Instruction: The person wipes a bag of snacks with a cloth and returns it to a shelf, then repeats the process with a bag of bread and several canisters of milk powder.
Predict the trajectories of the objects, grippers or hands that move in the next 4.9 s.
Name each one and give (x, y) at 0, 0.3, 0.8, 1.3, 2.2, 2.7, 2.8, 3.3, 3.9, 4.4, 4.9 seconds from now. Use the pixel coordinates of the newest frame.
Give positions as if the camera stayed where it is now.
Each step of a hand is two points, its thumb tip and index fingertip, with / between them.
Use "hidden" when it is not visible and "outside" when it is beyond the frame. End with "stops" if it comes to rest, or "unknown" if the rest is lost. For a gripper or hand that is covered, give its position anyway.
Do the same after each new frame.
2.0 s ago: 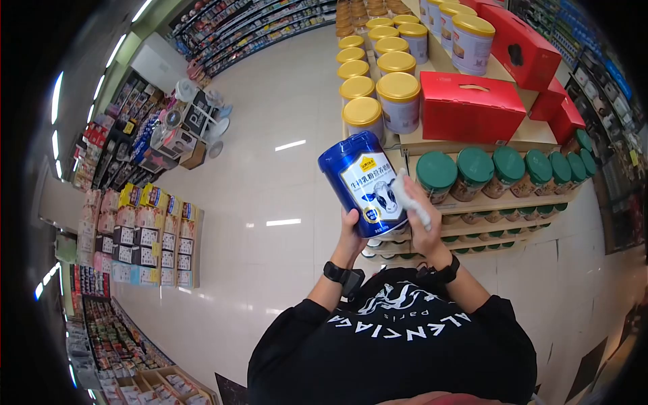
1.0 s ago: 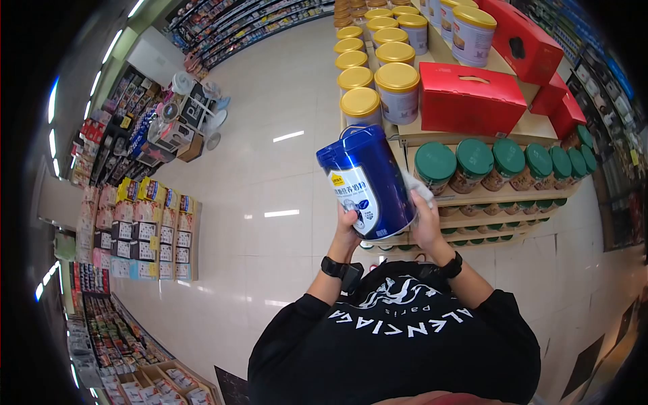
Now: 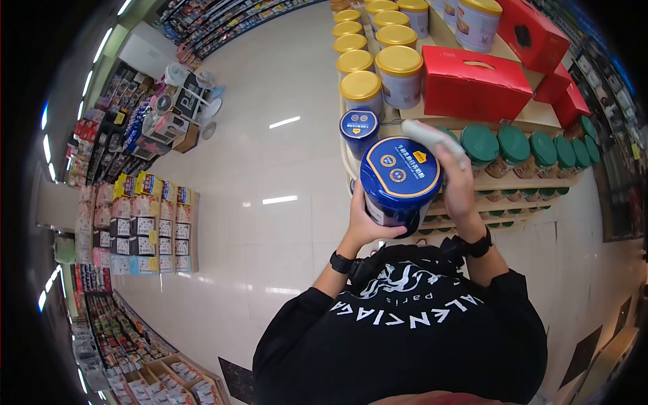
blue milk powder canister: (399, 182) (409, 172) (390, 177) (385, 163) (390, 153) stops
white cloth: (433, 140) (373, 197) (434, 153) (414, 184) (406, 172) (405, 188) (393, 190) (309, 210) (273, 185) (290, 134) (332, 145)
left hand: (405, 230)/(376, 168) (404, 221)/(379, 173) (401, 215)/(362, 164) (400, 194)/(361, 156) (402, 173)/(374, 147) (382, 177)/(370, 162) (373, 181)/(367, 173) (307, 210)/(312, 199) (258, 193)/(263, 188) (280, 138)/(283, 135) (333, 136)/(347, 116)
right hand: (439, 144)/(422, 129) (382, 224)/(369, 197) (437, 160)/(433, 141) (393, 191)/(408, 145) (397, 176)/(413, 145) (399, 191)/(397, 183) (390, 195)/(386, 186) (307, 209)/(306, 198) (274, 179)/(277, 176) (289, 135)/(292, 133) (334, 145)/(340, 144)

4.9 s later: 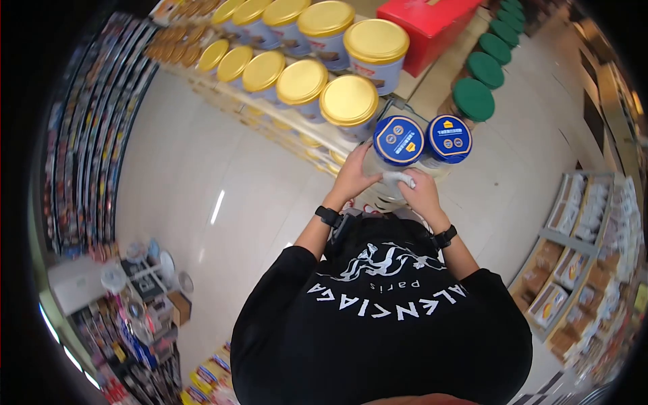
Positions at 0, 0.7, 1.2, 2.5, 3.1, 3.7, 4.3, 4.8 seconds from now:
blue milk powder canister: (395, 146) (397, 162) (356, 155) (354, 227) (317, 168) (365, 199) (343, 217) (344, 189)
white cloth: (397, 183) (395, 198) (412, 200) (412, 230) (360, 229) (402, 234) (385, 236) (398, 230)
left hand: (381, 175)/(370, 142) (385, 178)/(380, 129) (330, 183)/(341, 123) (317, 282)/(331, 187) (294, 222)/(295, 144) (308, 228)/(336, 153) (310, 239)/(343, 175) (291, 222)/(334, 172)
right hand: (402, 181)/(402, 176) (399, 196)/(398, 187) (423, 207)/(428, 191) (401, 251)/(419, 211) (354, 242)/(353, 222) (389, 221)/(365, 205) (373, 248)/(399, 210) (370, 210)/(354, 199)

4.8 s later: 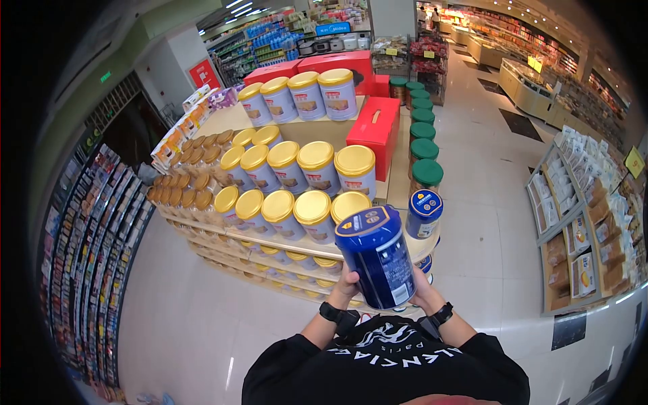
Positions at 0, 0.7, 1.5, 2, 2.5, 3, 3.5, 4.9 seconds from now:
blue milk powder canister: (377, 257) (393, 254) (385, 251) (365, 246) (381, 256) (383, 245) (389, 263) (401, 235)
white cloth: (425, 247) (430, 257) (411, 248) (381, 276) (402, 263) (420, 252) (415, 235) hidden
left hand: (355, 276)/(367, 244) (380, 258)/(379, 239) (366, 254)/(375, 244) (343, 253)/(358, 244) (355, 269)/(362, 243) (373, 259)/(358, 230) (375, 274)/(373, 246) (392, 261)/(381, 225)
right hand: (401, 262)/(387, 261) (426, 256)/(419, 249) (409, 258)/(408, 234) (389, 294)/(375, 278) (402, 264)/(382, 264) (418, 258)/(412, 241) (409, 251)/(409, 230) (415, 249)/(401, 239)

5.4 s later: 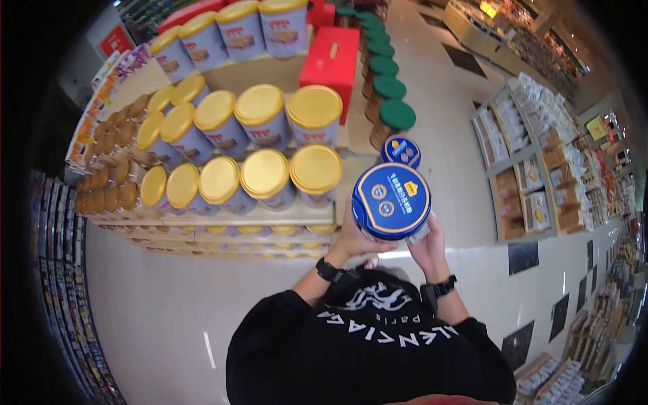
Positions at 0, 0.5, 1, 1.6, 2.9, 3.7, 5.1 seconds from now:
blue milk powder canister: (391, 205) (392, 187) (387, 186) (374, 191) stops
white cloth: (419, 233) (413, 223) (409, 202) (393, 206) (448, 278) (485, 211) (323, 161)
left hand: (392, 248)/(367, 189) (400, 220)/(363, 175) (390, 208)/(364, 171) (378, 211)/(356, 179) (217, 311)/(210, 308) (142, 304)/(144, 293) (330, 197)/(290, 180)
right hand: (430, 212)/(413, 202) (417, 221)/(412, 205) (391, 208)/(400, 179) (381, 211)/(392, 184) (451, 266)/(453, 261) (487, 198)/(490, 193) (322, 153)/(324, 151)

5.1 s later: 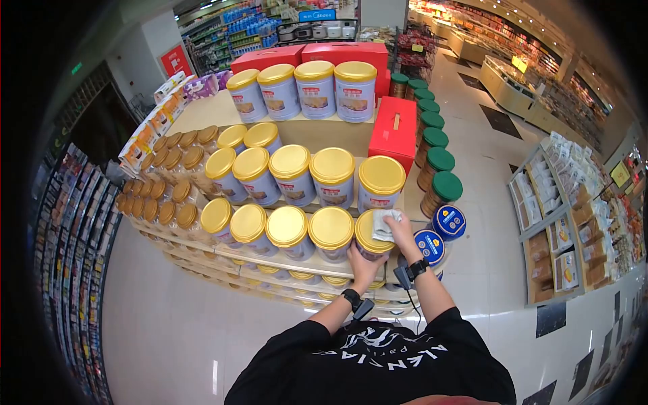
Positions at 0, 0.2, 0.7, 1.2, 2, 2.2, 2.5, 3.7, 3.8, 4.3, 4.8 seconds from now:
white cloth: (385, 224) (384, 225) (383, 249) (421, 260) (393, 290) (387, 285) (371, 294) (391, 296) (373, 302) (398, 273) (387, 281)
lavender canister with yellow lid: (374, 237) (374, 238) (369, 251) (355, 268) (352, 273) (350, 278) (327, 254) (350, 259) (353, 261) (362, 274) (359, 273)
left hand: (387, 256)/(354, 236) (388, 257)/(354, 238) (386, 274)/(358, 245) (326, 298)/(341, 259) (316, 290)/(334, 258) (319, 292)/(339, 262) (302, 275)/(318, 248) (324, 274)/(348, 263) (329, 278)/(351, 266) (335, 285)/(354, 274) (326, 288)/(350, 275)
right hand: (385, 216)/(386, 215) (385, 218)/(388, 218) (384, 240)/(387, 228) (438, 260)/(441, 248) (381, 302)/(393, 272) (374, 310)/(382, 277) (365, 317)/(364, 294) (380, 318)/(384, 295) (370, 328)/(362, 310) (393, 290)/(397, 265) (389, 296)/(377, 287)

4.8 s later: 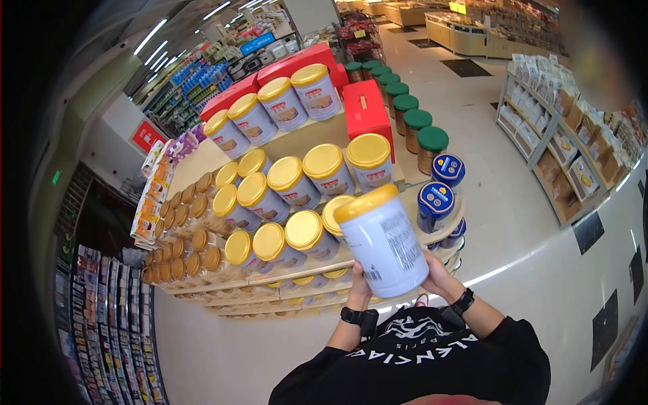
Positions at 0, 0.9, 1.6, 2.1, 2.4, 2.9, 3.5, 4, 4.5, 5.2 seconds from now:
white cloth: (401, 230) (386, 249) (394, 246) (401, 243) (389, 253) (429, 240) (402, 220) (420, 218) (424, 215) (410, 233)
lavender canister with yellow lid: (382, 243) (373, 233) (368, 233) (369, 232) (371, 235) (384, 239) (384, 236) (381, 241) (379, 223) (354, 222)
left hand: (354, 264)/(373, 246) (351, 259)/(369, 241) (341, 268)/(360, 245) (347, 255)/(361, 240) (358, 261)/(361, 235) (360, 268)/(368, 238) (395, 261)/(368, 229) (364, 274)/(371, 243) (363, 252)/(352, 226) (328, 248)/(347, 228)
right hand: (415, 250)/(401, 247) (396, 271)/(378, 257) (407, 240)/(391, 238) (402, 259)/(395, 243) (398, 272)/(386, 259) (423, 241)/(415, 230) (403, 238)/(397, 218) (418, 223)/(409, 216) (424, 221)/(415, 209) (413, 230)/(406, 227)

